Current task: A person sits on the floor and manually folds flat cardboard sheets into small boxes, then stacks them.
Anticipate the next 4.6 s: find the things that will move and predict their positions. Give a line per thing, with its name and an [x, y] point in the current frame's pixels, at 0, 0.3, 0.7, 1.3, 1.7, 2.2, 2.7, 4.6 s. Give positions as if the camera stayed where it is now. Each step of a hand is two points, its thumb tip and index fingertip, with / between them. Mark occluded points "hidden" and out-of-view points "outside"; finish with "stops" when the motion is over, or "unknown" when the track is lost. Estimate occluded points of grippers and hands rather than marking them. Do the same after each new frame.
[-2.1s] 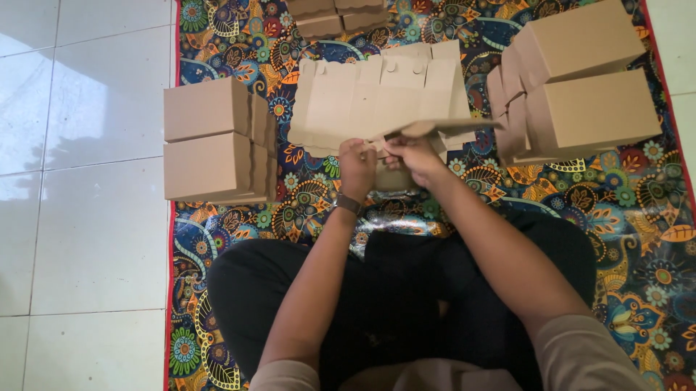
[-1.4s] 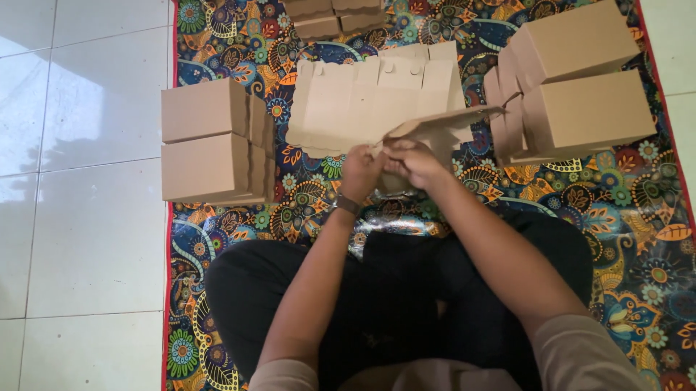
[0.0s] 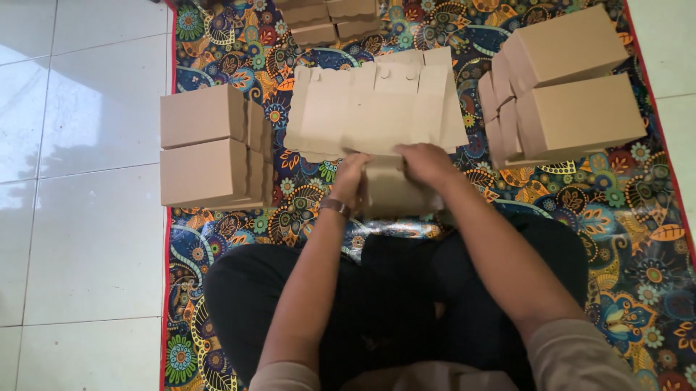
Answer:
brown cardboard box with scalloped lid: [396, 181] [390, 176] [371, 156] [340, 156] [332, 168] [343, 175] [356, 147] [354, 159]
left hand: [377, 157]/[376, 157] [374, 153]/[363, 149] [344, 156]/[343, 163] [381, 149]/[368, 163] [343, 149]/[345, 157] [341, 149]/[345, 156] [382, 163]/[380, 158] [388, 185]/[378, 192]
right hand: [402, 169]/[400, 153] [411, 155]/[408, 154] [408, 154]/[441, 127] [376, 176]/[380, 161] [378, 178]/[378, 150] [388, 182]/[378, 175] [389, 160]/[388, 159] [382, 165]/[384, 166]

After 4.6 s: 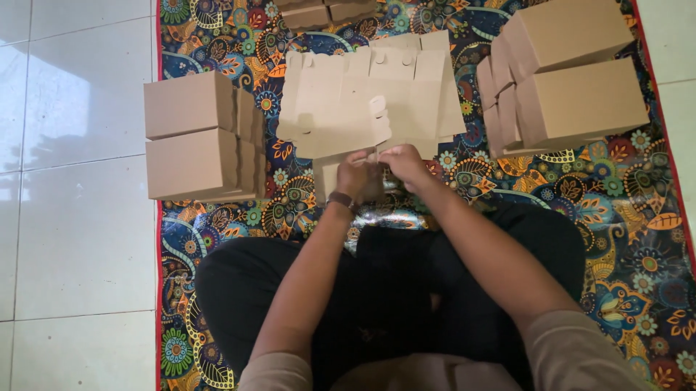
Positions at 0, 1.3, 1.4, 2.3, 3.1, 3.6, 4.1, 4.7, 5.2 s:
brown cardboard box with scalloped lid: [346, 150] [395, 141] [401, 146] [391, 140] [391, 140] [402, 146] [398, 144] [393, 146] [360, 132]
left hand: [381, 177]/[372, 184] [367, 130]/[371, 109] [377, 132]/[389, 110] [369, 120]/[374, 121] [375, 121]/[376, 121] [389, 126]/[364, 105] [385, 124]/[371, 102] [387, 126]/[371, 102] [305, 115]/[300, 98]
right hand: [375, 157]/[378, 157] [396, 103]/[412, 102] [397, 100]/[413, 98] [381, 125]/[381, 120] [378, 128]/[379, 130] [384, 126]/[383, 119] [384, 121]/[384, 121] [387, 123]/[384, 125] [392, 120]/[406, 110]

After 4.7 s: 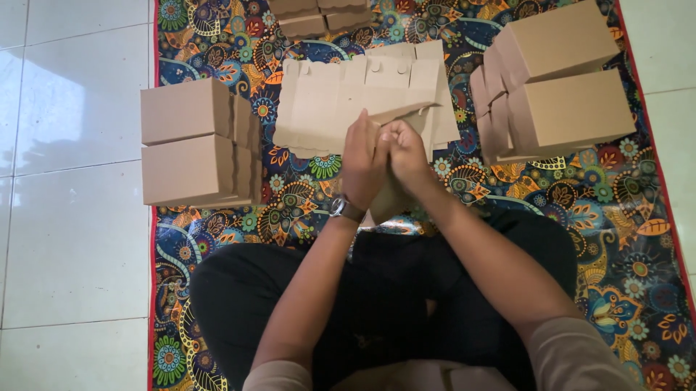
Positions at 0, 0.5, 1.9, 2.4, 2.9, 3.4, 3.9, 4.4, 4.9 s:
brown cardboard box with scalloped lid: [391, 152] [359, 138] [371, 149] [372, 149] [369, 151] [368, 150] [367, 157] [384, 156] [389, 171]
left hand: [386, 133]/[370, 110] [305, 122]/[300, 106] [378, 134]/[380, 122] [378, 133]/[377, 128] [377, 133]/[376, 128] [370, 138]/[365, 128] [373, 142]/[371, 133] [348, 156]/[333, 130] [349, 177]/[361, 156]
right hand: [385, 130]/[382, 132] [390, 127]/[404, 118] [389, 124]/[387, 121] [388, 125]/[385, 123] [383, 127]/[383, 125] [378, 141]/[383, 131] [373, 154]/[388, 134] [418, 139]/[416, 115] [433, 165]/[416, 153]

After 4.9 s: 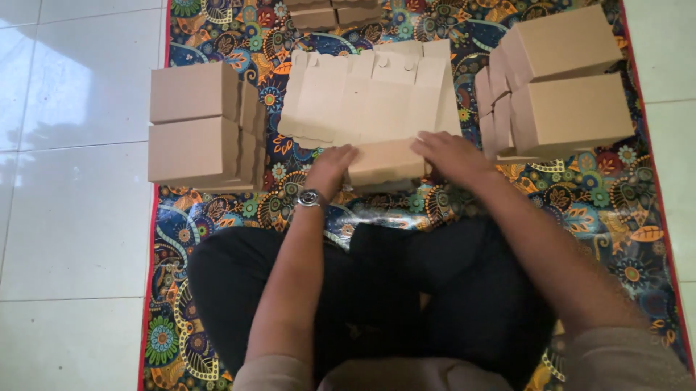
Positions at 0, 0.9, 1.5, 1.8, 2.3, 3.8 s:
brown cardboard box with scalloped lid: [386, 164] [390, 138] [389, 131] [383, 134] [378, 133] [386, 119]
left hand: [347, 170]/[359, 149] [375, 155]/[350, 128] [397, 155]/[381, 128] [397, 153]/[380, 128] [386, 150]/[362, 123] [415, 164]/[380, 119]
right hand: [429, 160]/[413, 147] [411, 169]/[421, 133] [406, 151]/[420, 127] [402, 161]/[413, 132] [395, 164]/[407, 132] [393, 168]/[425, 118]

